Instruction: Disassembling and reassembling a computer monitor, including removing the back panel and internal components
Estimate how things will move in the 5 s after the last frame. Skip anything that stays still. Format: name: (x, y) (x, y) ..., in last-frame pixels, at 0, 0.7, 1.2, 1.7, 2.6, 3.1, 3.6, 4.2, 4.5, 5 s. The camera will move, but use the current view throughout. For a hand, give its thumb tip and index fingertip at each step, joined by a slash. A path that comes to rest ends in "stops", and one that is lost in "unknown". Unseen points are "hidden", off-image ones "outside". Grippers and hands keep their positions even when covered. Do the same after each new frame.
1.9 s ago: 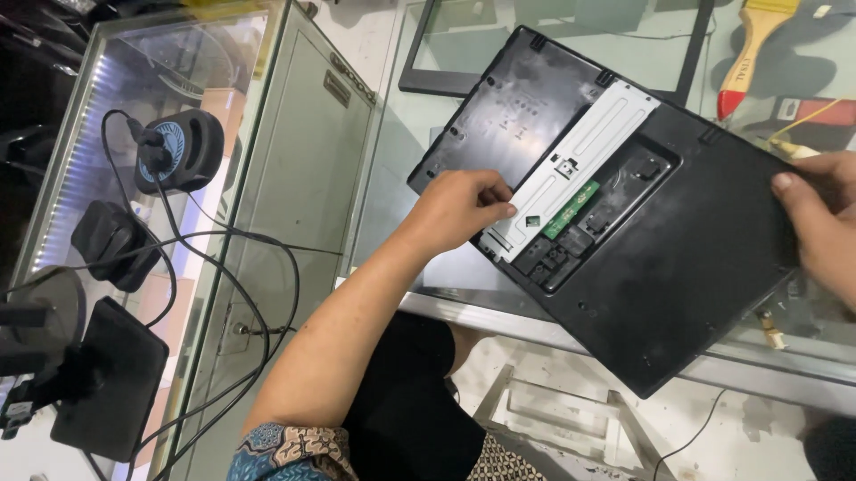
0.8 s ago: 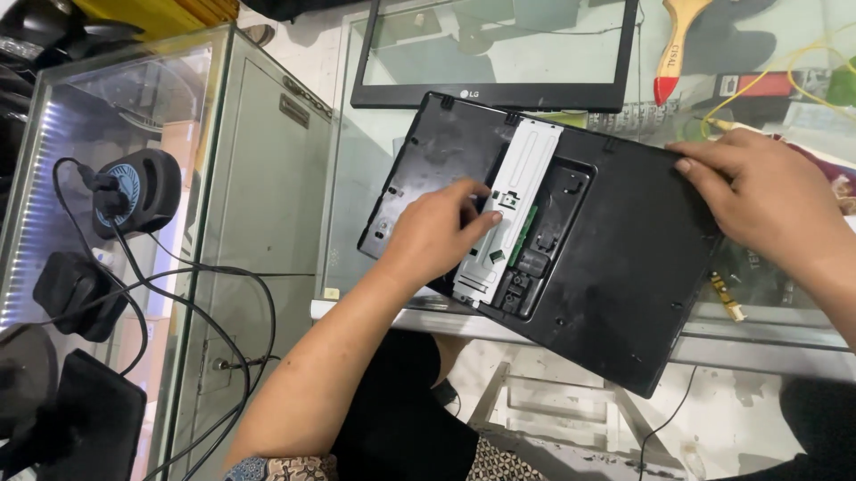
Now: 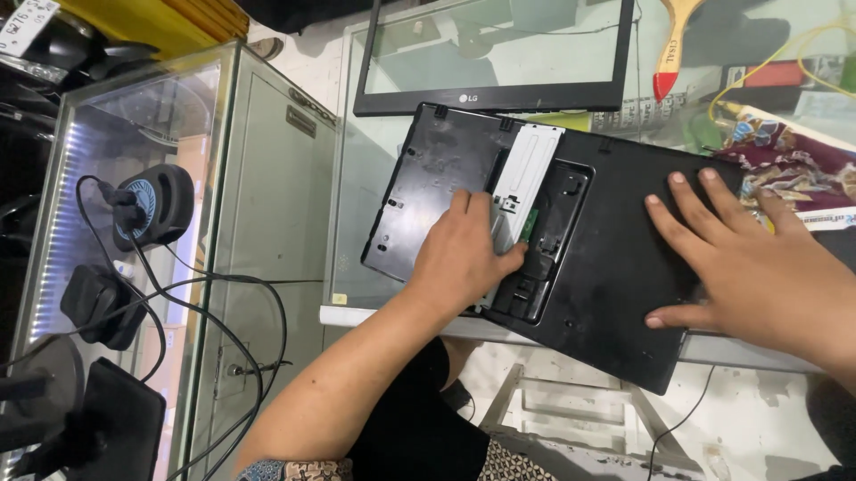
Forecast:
long silver metal bracket: (512, 214) (473, 197) (501, 219) (508, 219) (516, 201) (525, 218) (525, 216) (522, 216) stops
left hand: (521, 246)/(488, 216) (461, 207)/(469, 192) (515, 243)/(491, 178) (520, 246)/(500, 187) (522, 235)/(503, 182) (534, 233)/(516, 199) (531, 264)/(493, 212) (543, 266)/(492, 222) (529, 257)/(488, 205) (525, 260)/(490, 221)

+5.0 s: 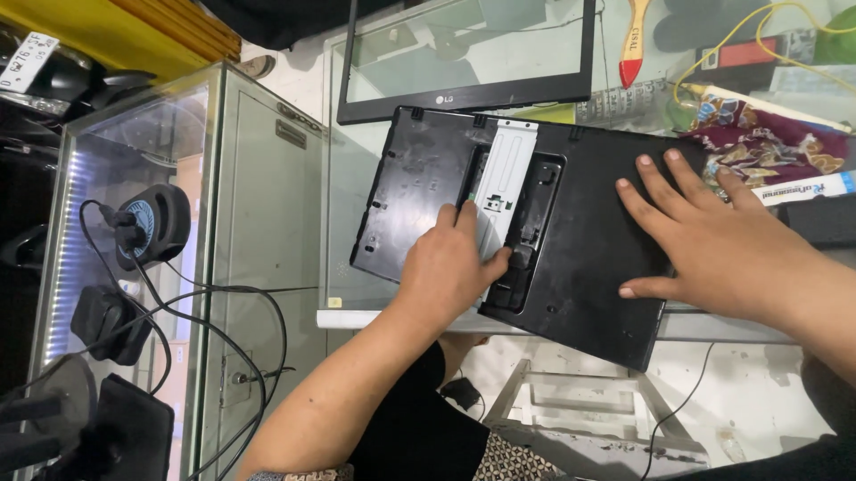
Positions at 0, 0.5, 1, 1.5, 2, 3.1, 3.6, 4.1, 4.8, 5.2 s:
black plastic monitor back panel: (527, 231) (530, 235) (525, 231) (537, 218) (524, 197) (525, 195) (524, 194) (519, 198) (517, 197) (521, 191)
long silver metal bracket: (496, 211) (439, 208) (450, 179) (376, 147) (451, 210) (479, 206) (479, 206) (426, 150) (417, 146) (388, 148)
left hand: (505, 251)/(470, 216) (430, 226)/(434, 188) (439, 195)/(430, 179) (353, 175)/(359, 166) (480, 192)/(454, 198) (501, 179)/(480, 190) (502, 181)/(479, 195) (407, 116)/(384, 167) (419, 178)/(410, 133) (400, 170)/(383, 144)
right hand: (623, 295)/(623, 185) (622, 287)/(624, 181) (628, 226)/(647, 144) (611, 351)/(544, 277) (606, 300)/(574, 232) (599, 298)/(564, 247) (598, 298)/(564, 246) (638, 277)/(613, 184) (683, 233)/(700, 136) (685, 237)/(702, 145)

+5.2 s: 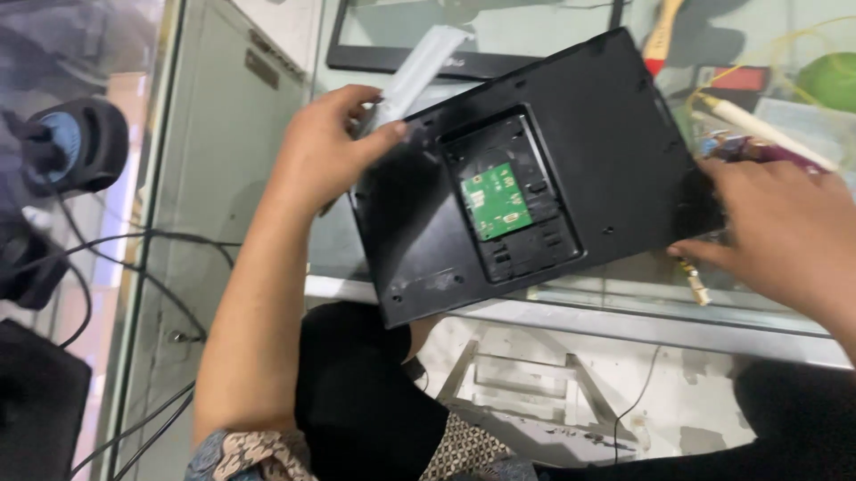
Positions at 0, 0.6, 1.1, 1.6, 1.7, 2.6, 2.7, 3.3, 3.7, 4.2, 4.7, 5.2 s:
long silver metal bracket: (391, 107) (383, 132) (462, 177) (476, 171) (478, 171) (478, 173) (481, 174) (486, 177) (473, 182) (466, 181) (470, 179) (474, 177)
left hand: (402, 135)/(384, 102) (407, 135)/(377, 131) (454, 178)/(449, 165) (469, 173)/(462, 164) (470, 174)/(463, 165) (471, 178)/(465, 170) (475, 177)/(471, 171) (478, 183)/(450, 118) (460, 185)/(439, 127) (452, 184)/(428, 124) (458, 181)/(437, 133) (460, 176)/(460, 168)
right hand: (668, 251)/(699, 165) (662, 259)/(693, 194) (649, 269)/(704, 218) (653, 271)/(694, 212) (654, 273)/(694, 210) (576, 285)/(558, 281) (575, 288)/(557, 281) (568, 286)/(553, 279) (571, 284)/(555, 277) (576, 288)/(559, 281) (579, 282)/(562, 283) (574, 279)/(567, 286)

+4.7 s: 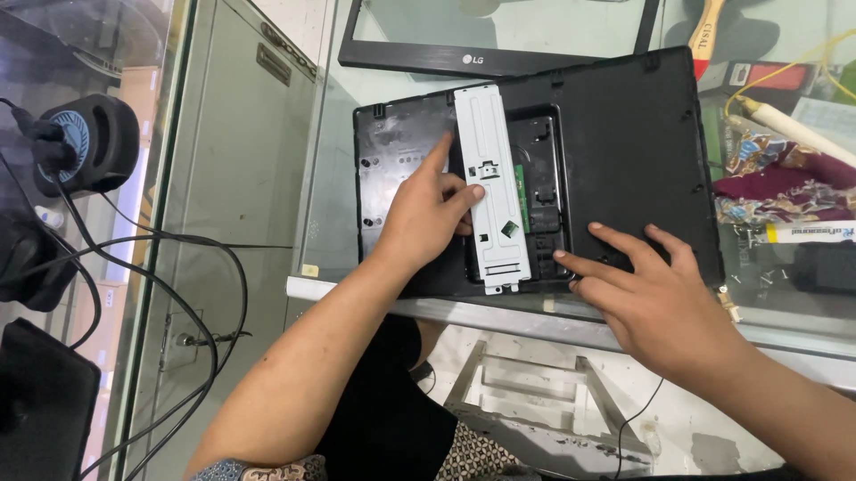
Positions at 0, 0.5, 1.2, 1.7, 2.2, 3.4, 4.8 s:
black plastic monitor back panel: (538, 183) (538, 182) (533, 187) (533, 193) (568, 205) (593, 225) (581, 224)
long silver metal bracket: (491, 186) (495, 184) (491, 188) (490, 194) (476, 192) (475, 200) (458, 203)
left hand: (478, 189)/(456, 137) (480, 184)/(481, 174) (483, 198)/(455, 191) (516, 201)/(485, 154) (500, 213)/(475, 150) (487, 221)/(473, 160) (467, 218)/(468, 163)
right hand: (606, 297)/(587, 299) (600, 294)/(593, 302) (601, 300)/(592, 301) (693, 188)/(727, 154) (699, 201)/(695, 166) (736, 258)/(726, 201) (709, 259)/(714, 206)

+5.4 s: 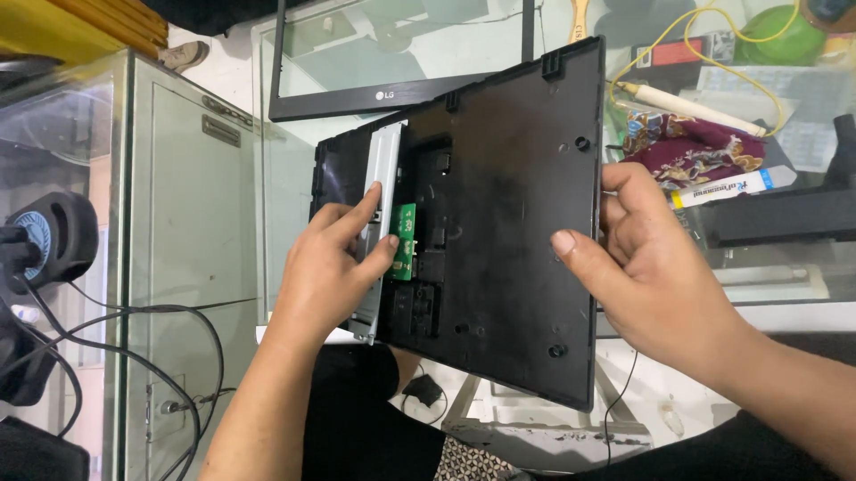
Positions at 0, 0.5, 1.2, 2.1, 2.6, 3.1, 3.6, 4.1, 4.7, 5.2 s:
black plastic monitor back panel: (457, 230) (457, 230) (457, 231) (457, 206) (462, 169) stops
long silver metal bracket: (377, 227) (374, 227) (373, 225) (348, 202) (356, 188) (359, 194) stops
left hand: (391, 243)/(381, 189) (386, 241)/(374, 186) (353, 217)/(373, 184) (341, 223)/(324, 167) (339, 211)/(335, 193) (332, 206)/(343, 207) (333, 209)/(346, 204) (334, 208)/(346, 207) (329, 204)/(342, 198) (334, 204)/(348, 203)
right hand: (564, 237)/(567, 192) (564, 241)/(569, 197) (567, 239)/(568, 201) (584, 249)/(585, 199) (596, 210)/(602, 152) (589, 203)/(599, 170) (592, 198)/(605, 167) (588, 200)/(596, 158) stops

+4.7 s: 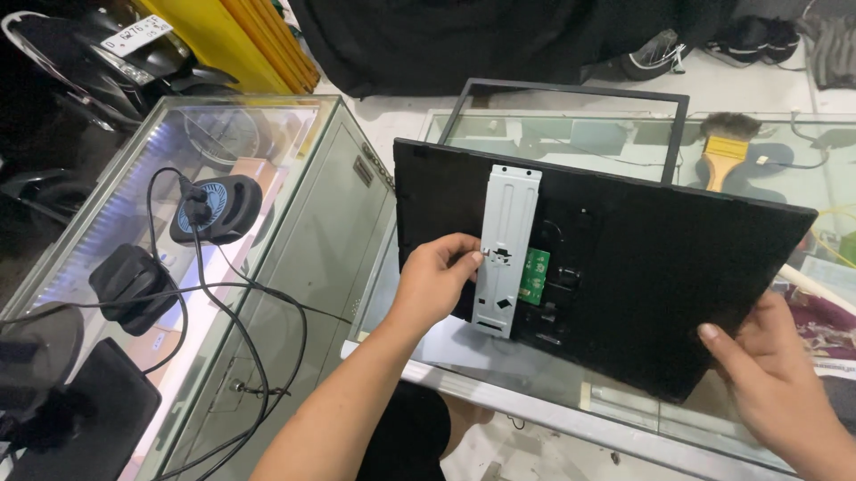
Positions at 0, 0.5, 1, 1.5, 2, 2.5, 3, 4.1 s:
black plastic monitor back panel: (588, 262) (584, 264) (581, 265) (579, 264) (572, 271) (572, 276) (572, 279) (577, 272)
left hand: (476, 257)/(487, 257) (480, 259)/(490, 262) (481, 257)/(486, 256) (483, 259)/(489, 258) (481, 257)/(477, 235) (521, 286)/(498, 218) (524, 281)/(502, 216) (535, 296)/(512, 217)
right hand: (710, 329)/(724, 295) (706, 331)/(719, 297) (704, 331)/(717, 301) (703, 331)/(712, 298) (693, 334)/(706, 297) (694, 338)/(703, 294) (691, 340)/(700, 303) (695, 343)/(710, 304)

